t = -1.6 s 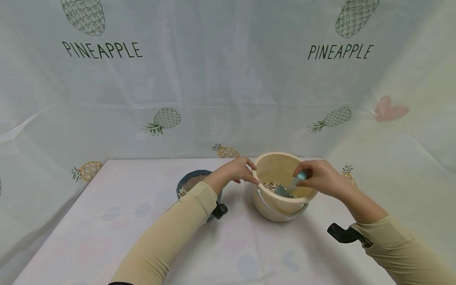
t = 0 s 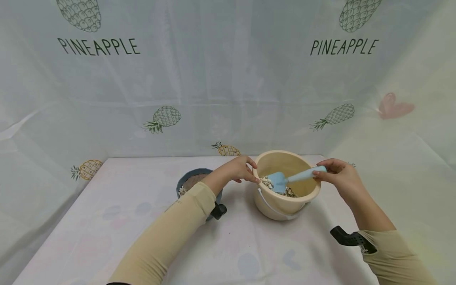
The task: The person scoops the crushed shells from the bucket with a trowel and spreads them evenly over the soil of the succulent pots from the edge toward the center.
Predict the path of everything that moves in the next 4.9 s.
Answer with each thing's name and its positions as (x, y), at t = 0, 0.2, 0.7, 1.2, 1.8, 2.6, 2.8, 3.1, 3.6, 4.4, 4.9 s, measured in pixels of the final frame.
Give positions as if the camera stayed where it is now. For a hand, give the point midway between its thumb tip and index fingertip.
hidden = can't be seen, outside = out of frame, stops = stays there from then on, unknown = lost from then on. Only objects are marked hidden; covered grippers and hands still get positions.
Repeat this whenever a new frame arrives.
light blue plastic trowel: (292, 178) (295, 177) (297, 174) (297, 168) (278, 160) (235, 164) (227, 169) (219, 172) (213, 175) (211, 172) (214, 171)
blue pot with succulent: (197, 192) (197, 192) (197, 192) (197, 192) (197, 192) (197, 192) (197, 192) (197, 192) (199, 197) (201, 198) (204, 198)
left hand: (261, 176) (261, 177) (261, 176) (253, 170) (221, 160) (184, 169) (178, 176) (180, 184) (186, 185) (188, 187) (190, 187)
right hand: (318, 172) (321, 171) (328, 170) (329, 164) (307, 154) (260, 156) (250, 159) (241, 161) (231, 163) (224, 158) (226, 158)

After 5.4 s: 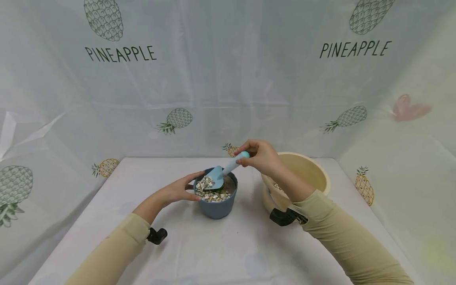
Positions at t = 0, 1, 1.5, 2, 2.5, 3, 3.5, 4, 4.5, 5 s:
light blue plastic trowel: (224, 171) (225, 169) (224, 168) (224, 168) (227, 167) (234, 166) (259, 161) (293, 155) (312, 165) (304, 176)
left hand: (202, 186) (204, 184) (206, 185) (207, 187) (208, 188) (207, 180) (227, 169) (256, 176) (271, 178) (273, 178)
right hand: (237, 159) (236, 157) (235, 155) (235, 155) (235, 155) (247, 153) (275, 149) (318, 146) (336, 158) (325, 171)

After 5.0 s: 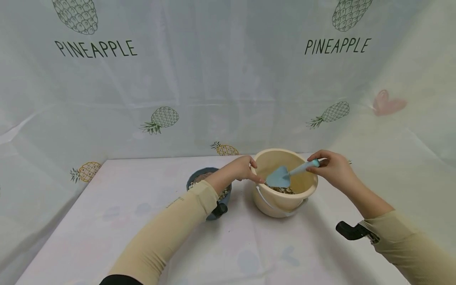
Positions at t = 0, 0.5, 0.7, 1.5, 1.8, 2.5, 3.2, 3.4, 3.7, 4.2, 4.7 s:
light blue plastic trowel: (292, 173) (293, 171) (294, 173) (294, 186) (291, 184) (285, 181) (284, 179) (286, 178) (290, 178) (293, 177) (294, 171)
left hand: (262, 176) (262, 176) (262, 176) (261, 176) (261, 176) (261, 176) (262, 176) (261, 176) (262, 176) (260, 175) (248, 165)
right hand: (312, 166) (310, 171) (312, 174) (302, 178) (296, 176) (290, 171) (297, 166) (303, 166) (312, 166) (320, 164) (325, 160)

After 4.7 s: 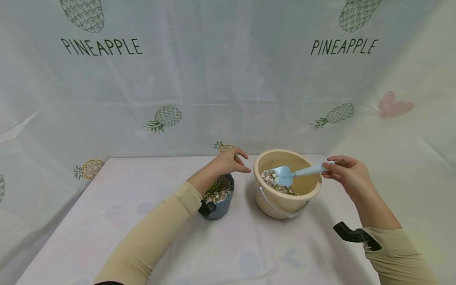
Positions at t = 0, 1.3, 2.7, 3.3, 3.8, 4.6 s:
light blue plastic trowel: (298, 173) (251, 164) (223, 171) stops
left hand: (252, 165) (201, 172) (202, 183) stops
right hand: (330, 162) (277, 149) (243, 161) (235, 157) (235, 154) (235, 153)

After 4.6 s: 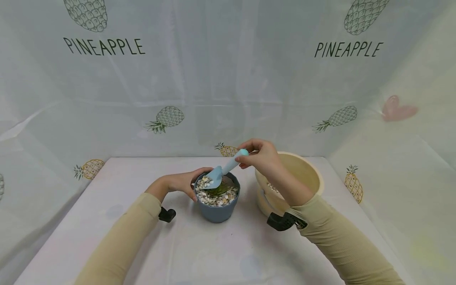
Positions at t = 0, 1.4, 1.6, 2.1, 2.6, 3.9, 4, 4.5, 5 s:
light blue plastic trowel: (224, 169) (225, 173) (225, 174) (225, 173) (225, 173) (270, 164) (278, 163) (302, 166) (302, 173)
left hand: (207, 186) (208, 190) (208, 190) (208, 191) (209, 192) (235, 169) (243, 171) (265, 176) (267, 176)
right hand: (238, 155) (235, 163) (236, 161) (235, 162) (237, 162) (294, 158) (303, 157) (333, 162) (321, 172)

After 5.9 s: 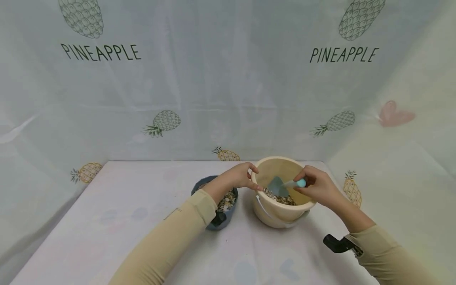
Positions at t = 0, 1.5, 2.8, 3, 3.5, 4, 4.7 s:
light blue plastic trowel: (286, 185) (288, 185) (297, 177) (297, 176) (277, 171) (247, 175) (237, 175)
left hand: (262, 182) (262, 181) (242, 173) (229, 172) (204, 178) (203, 188) (204, 191)
right hand: (298, 187) (310, 171) (332, 169) (332, 168) (311, 161) (278, 161) (265, 161)

